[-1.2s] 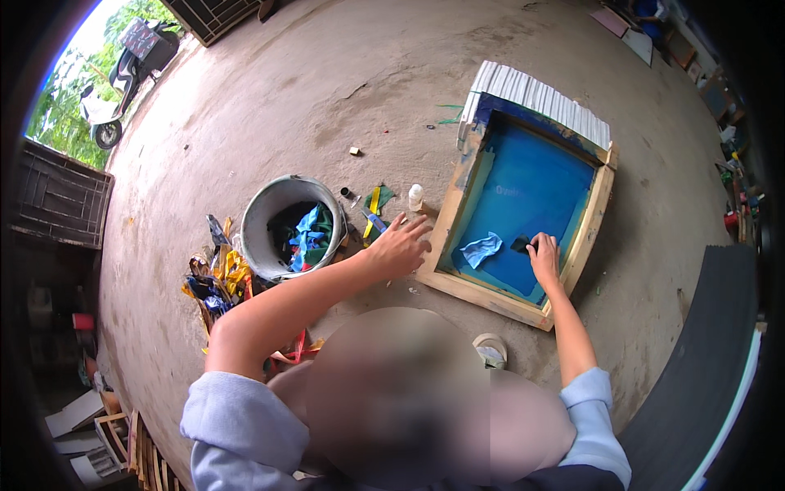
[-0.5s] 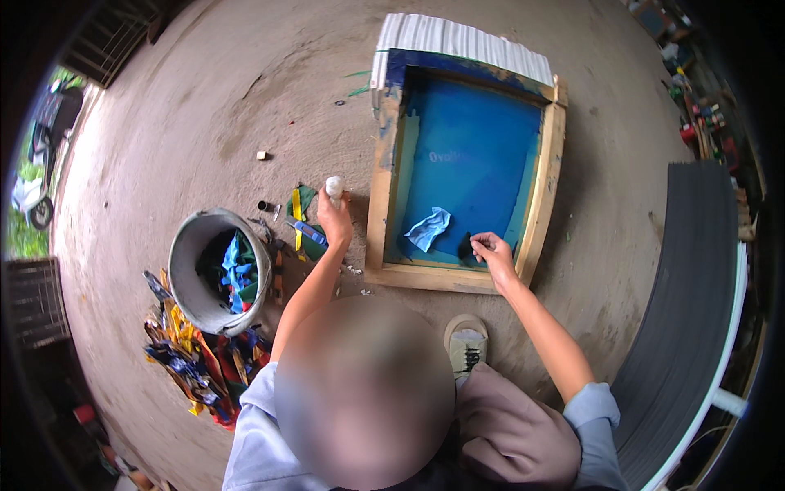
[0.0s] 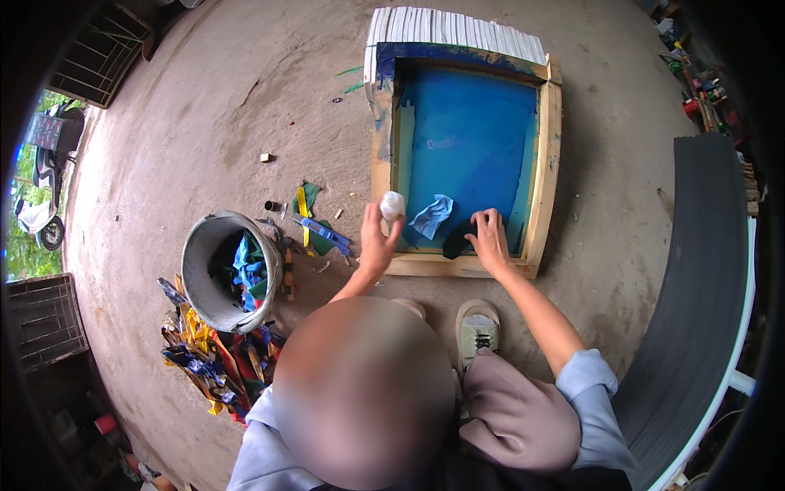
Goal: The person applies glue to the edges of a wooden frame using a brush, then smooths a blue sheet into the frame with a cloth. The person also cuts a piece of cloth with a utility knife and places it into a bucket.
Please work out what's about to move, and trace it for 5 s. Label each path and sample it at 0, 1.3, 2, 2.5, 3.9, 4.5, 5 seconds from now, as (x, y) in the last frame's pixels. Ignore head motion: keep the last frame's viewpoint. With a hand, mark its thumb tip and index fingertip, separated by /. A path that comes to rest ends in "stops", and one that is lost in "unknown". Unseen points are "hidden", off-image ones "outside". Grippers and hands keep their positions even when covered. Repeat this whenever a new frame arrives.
small plastic bottle with white cap: (391, 206) (392, 195) (350, 198) stops
black scrubbing pad: (457, 239) (495, 213) (492, 201) (491, 203) (527, 131) (492, 196) (493, 161)
left hand: (402, 219)/(391, 204) (404, 205)/(390, 187) (370, 208)/(343, 185) (408, 202)/(401, 174) (402, 199)/(403, 178) (397, 204)/(398, 186) unknown
right hand: (470, 235)/(476, 221) (496, 210)/(500, 201) (520, 202)/(518, 184) (453, 219)/(482, 197) (500, 158)/(514, 139) (470, 214)/(481, 187) (485, 179)/(493, 156)

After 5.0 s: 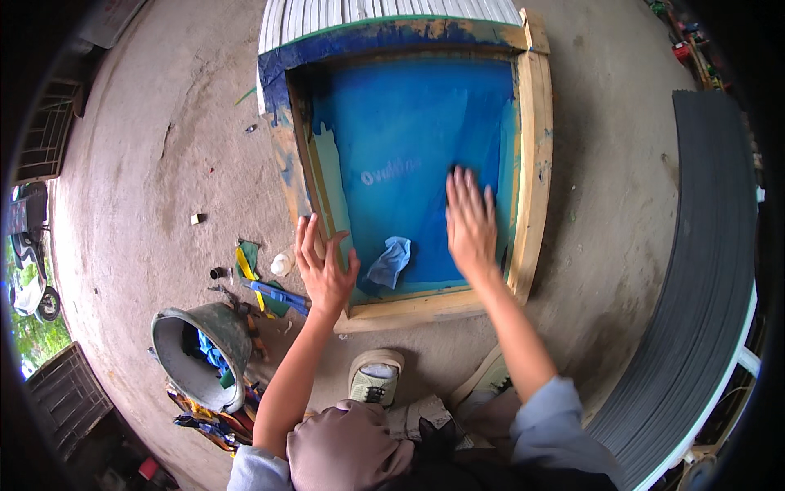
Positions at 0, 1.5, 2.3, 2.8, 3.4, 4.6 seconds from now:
black scrubbing pad: (457, 176) (437, 226) hidden hidden hidden hidden
crumpled light blue cloth: (389, 261) (366, 312) (373, 309) stops
right hand: (451, 195)/(457, 163) (464, 249)/(437, 241) (474, 249)/(475, 245) (463, 235)/(456, 237) (480, 230)/(477, 232) (458, 242)/(457, 242)

